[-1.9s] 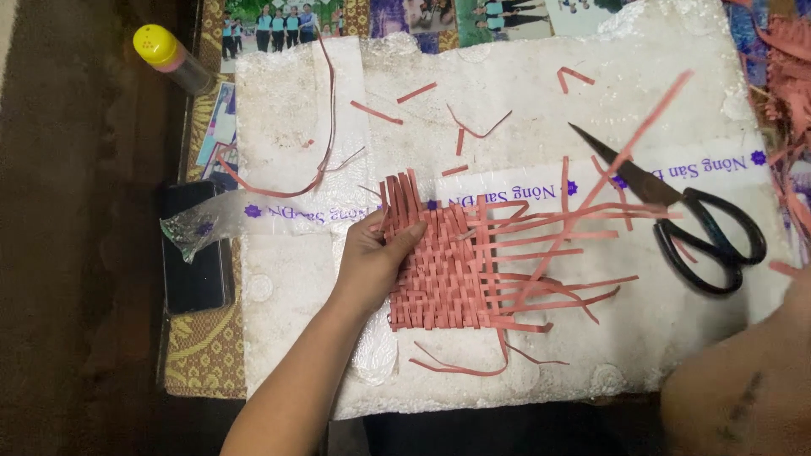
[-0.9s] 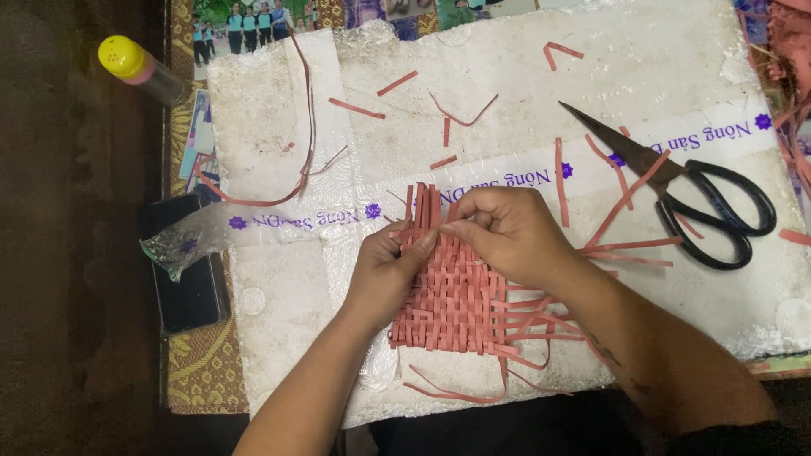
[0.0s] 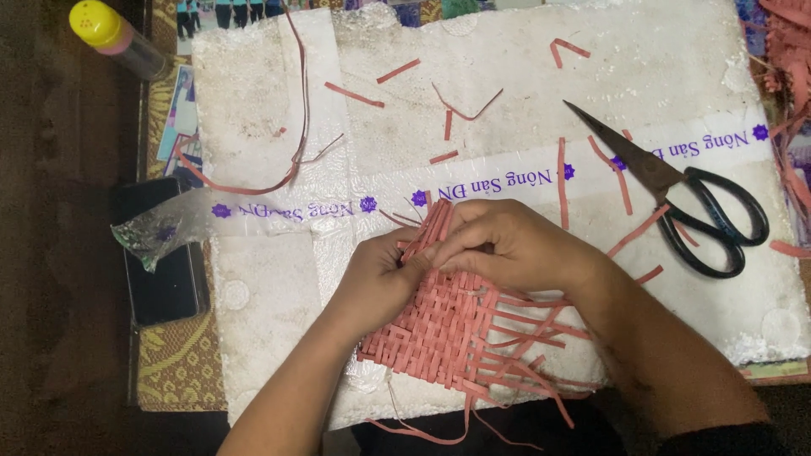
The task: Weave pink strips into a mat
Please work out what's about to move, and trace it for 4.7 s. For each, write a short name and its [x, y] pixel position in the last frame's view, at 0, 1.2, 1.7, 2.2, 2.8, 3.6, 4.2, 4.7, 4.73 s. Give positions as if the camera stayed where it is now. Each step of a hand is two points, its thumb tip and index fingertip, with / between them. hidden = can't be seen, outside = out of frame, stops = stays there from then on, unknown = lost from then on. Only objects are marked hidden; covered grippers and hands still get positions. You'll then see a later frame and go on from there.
left hand: [439, 243]/[446, 243] [438, 280]/[436, 259] [434, 289]/[434, 274] [430, 284]/[426, 278] [433, 288]/[438, 273] [438, 289]/[440, 272] [444, 287]/[439, 278] [439, 289]/[431, 284] [439, 288]/[432, 284]
right hand: [442, 261]/[432, 265] [457, 245]/[460, 249] [451, 260]/[454, 270] [456, 255]/[464, 269] [447, 257]/[453, 272] [452, 277]/[450, 267] [453, 264]/[449, 266] [453, 269]/[460, 260] [454, 272]/[461, 261]

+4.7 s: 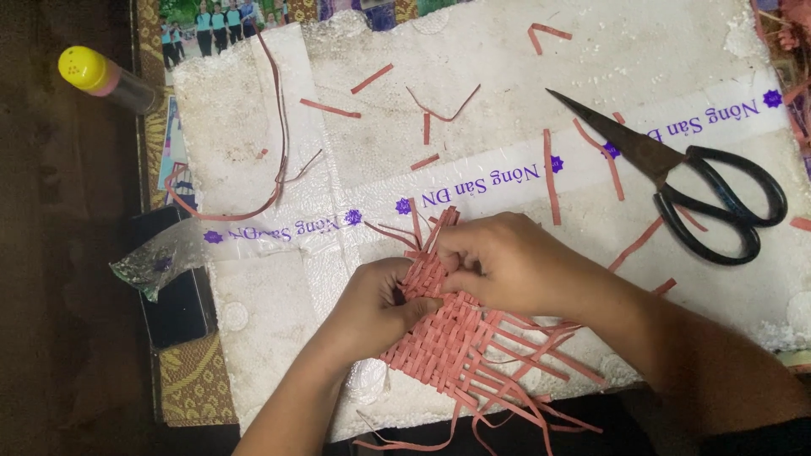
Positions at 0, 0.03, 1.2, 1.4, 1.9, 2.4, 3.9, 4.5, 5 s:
pink woven strip mat: [442, 337] [442, 337] [448, 331] [446, 333] [439, 322] [441, 324] [388, 306] [385, 319] [393, 321]
left hand: [439, 307]/[431, 302] [440, 306]/[432, 302] [443, 307]/[435, 304] [445, 306]/[437, 299] [434, 302]/[432, 294] [438, 304]/[439, 290] [315, 253]/[324, 217] [391, 244]/[407, 238] [392, 249]/[405, 249]
right hand: [451, 287]/[457, 277] [450, 290]/[458, 279] [448, 274]/[450, 278] [447, 276]/[451, 281] [453, 257]/[445, 268] [444, 272]/[444, 270] [389, 257]/[389, 257] [414, 232]/[411, 213] [396, 233]/[397, 223]

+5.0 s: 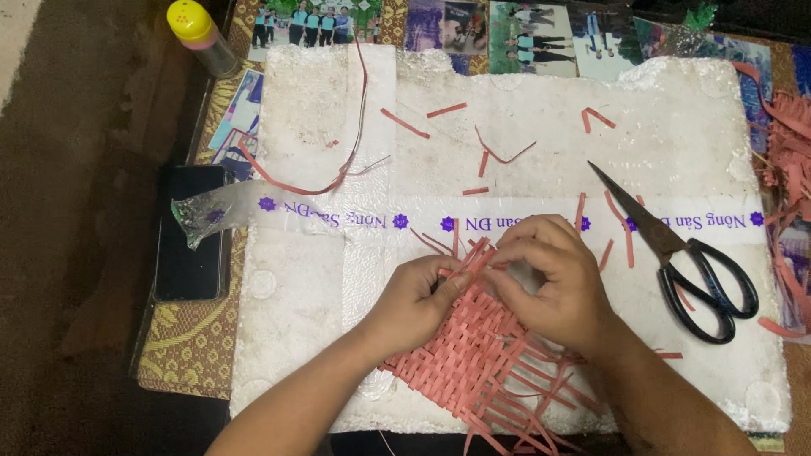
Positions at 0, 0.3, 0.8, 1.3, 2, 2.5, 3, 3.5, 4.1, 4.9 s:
pink woven strip mat: [459, 348] [455, 345] [456, 347] [449, 354] [471, 339] [471, 342] [476, 348] [478, 348] [474, 348] [483, 345]
left hand: [467, 283]/[474, 285] [463, 278]/[469, 280] [463, 270]/[458, 294] [466, 276]/[471, 282] [463, 296]/[471, 283] [466, 312]/[458, 306] [465, 325]/[460, 312] [472, 321]/[464, 313] stops
right hand: [484, 270]/[489, 262] [491, 277]/[492, 280] [489, 294]/[484, 293] [470, 305]/[458, 303] [484, 276]/[478, 282] [484, 290]/[485, 290] [496, 292]/[503, 299] [498, 292]/[503, 302] [497, 294]/[502, 305] [505, 298]/[495, 282]

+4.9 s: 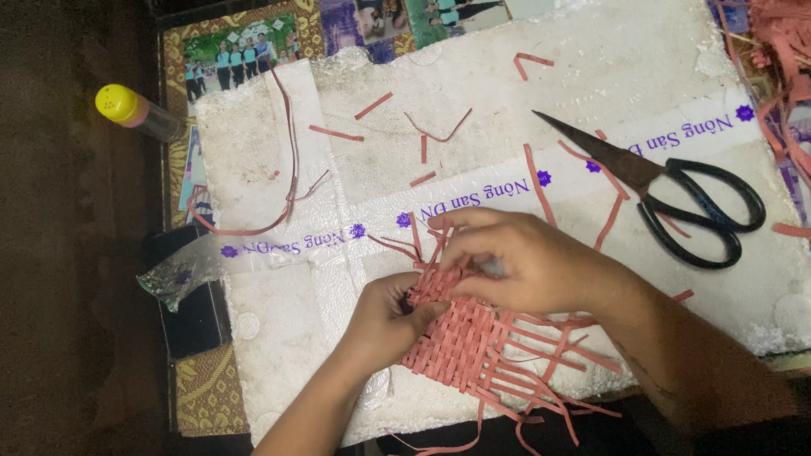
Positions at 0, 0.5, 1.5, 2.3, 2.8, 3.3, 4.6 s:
left hand: [447, 308]/[445, 307] [448, 307]/[446, 305] [450, 301]/[456, 291] [450, 302]/[456, 292] [448, 300]/[453, 290] stops
right hand: [457, 286]/[445, 272] [457, 274]/[454, 268] [451, 277]/[440, 279] [450, 280]/[437, 279] [441, 274]/[444, 278] [447, 273]/[435, 275] [459, 247]/[451, 238]

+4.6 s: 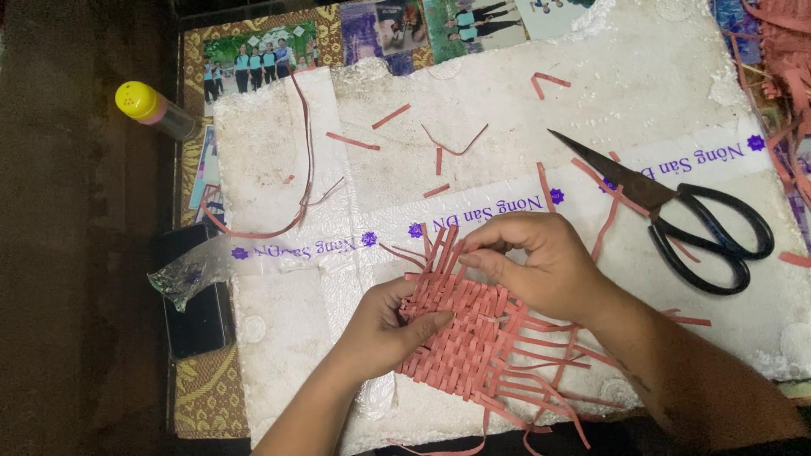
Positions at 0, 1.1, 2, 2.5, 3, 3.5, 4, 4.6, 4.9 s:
pink woven strip mat: [456, 338] [451, 351] [442, 353] [428, 356] [421, 365] [459, 339] [464, 336] stops
left hand: [450, 315]/[457, 296] [434, 279]/[443, 282] [428, 277]/[437, 284] [425, 274]/[431, 278] [435, 285]/[437, 281] [446, 304]/[449, 296] [451, 310]/[451, 297] [448, 312]/[454, 285] [446, 313]/[450, 287]
right hand: [467, 258]/[460, 249] [461, 272]/[454, 258] [445, 265]/[434, 252] [443, 314]/[432, 320] [430, 332]/[419, 330] [464, 285]/[457, 280] [467, 273]/[453, 274] [468, 276]/[460, 286] [473, 284]/[471, 293]

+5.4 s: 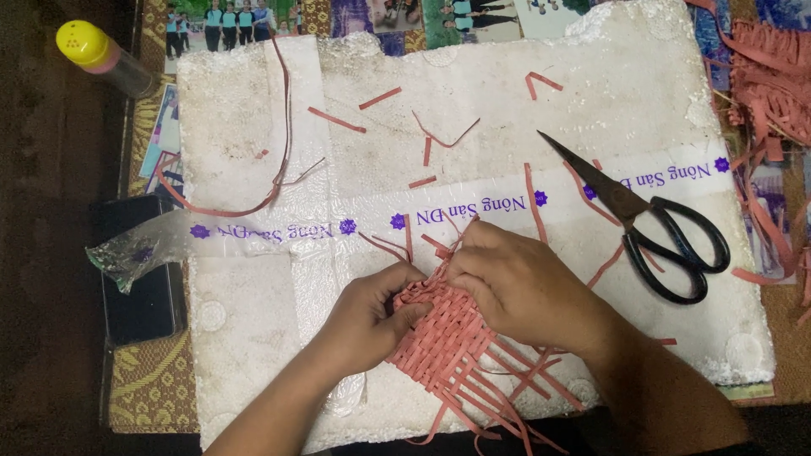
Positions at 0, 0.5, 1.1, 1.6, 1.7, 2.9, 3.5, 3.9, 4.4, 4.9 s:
pink woven strip mat: [442, 333] [442, 336] [440, 338] [457, 329] [457, 328] [457, 329] [458, 338] [450, 338] stops
right hand: [460, 275]/[459, 288] [461, 276]/[464, 289] [457, 280]/[458, 291] [468, 270]/[472, 256] [465, 275]/[474, 258] [464, 258]/[501, 250] [483, 295]/[464, 286] [460, 284]/[456, 288] [461, 287]/[470, 295] [464, 280]/[478, 294]

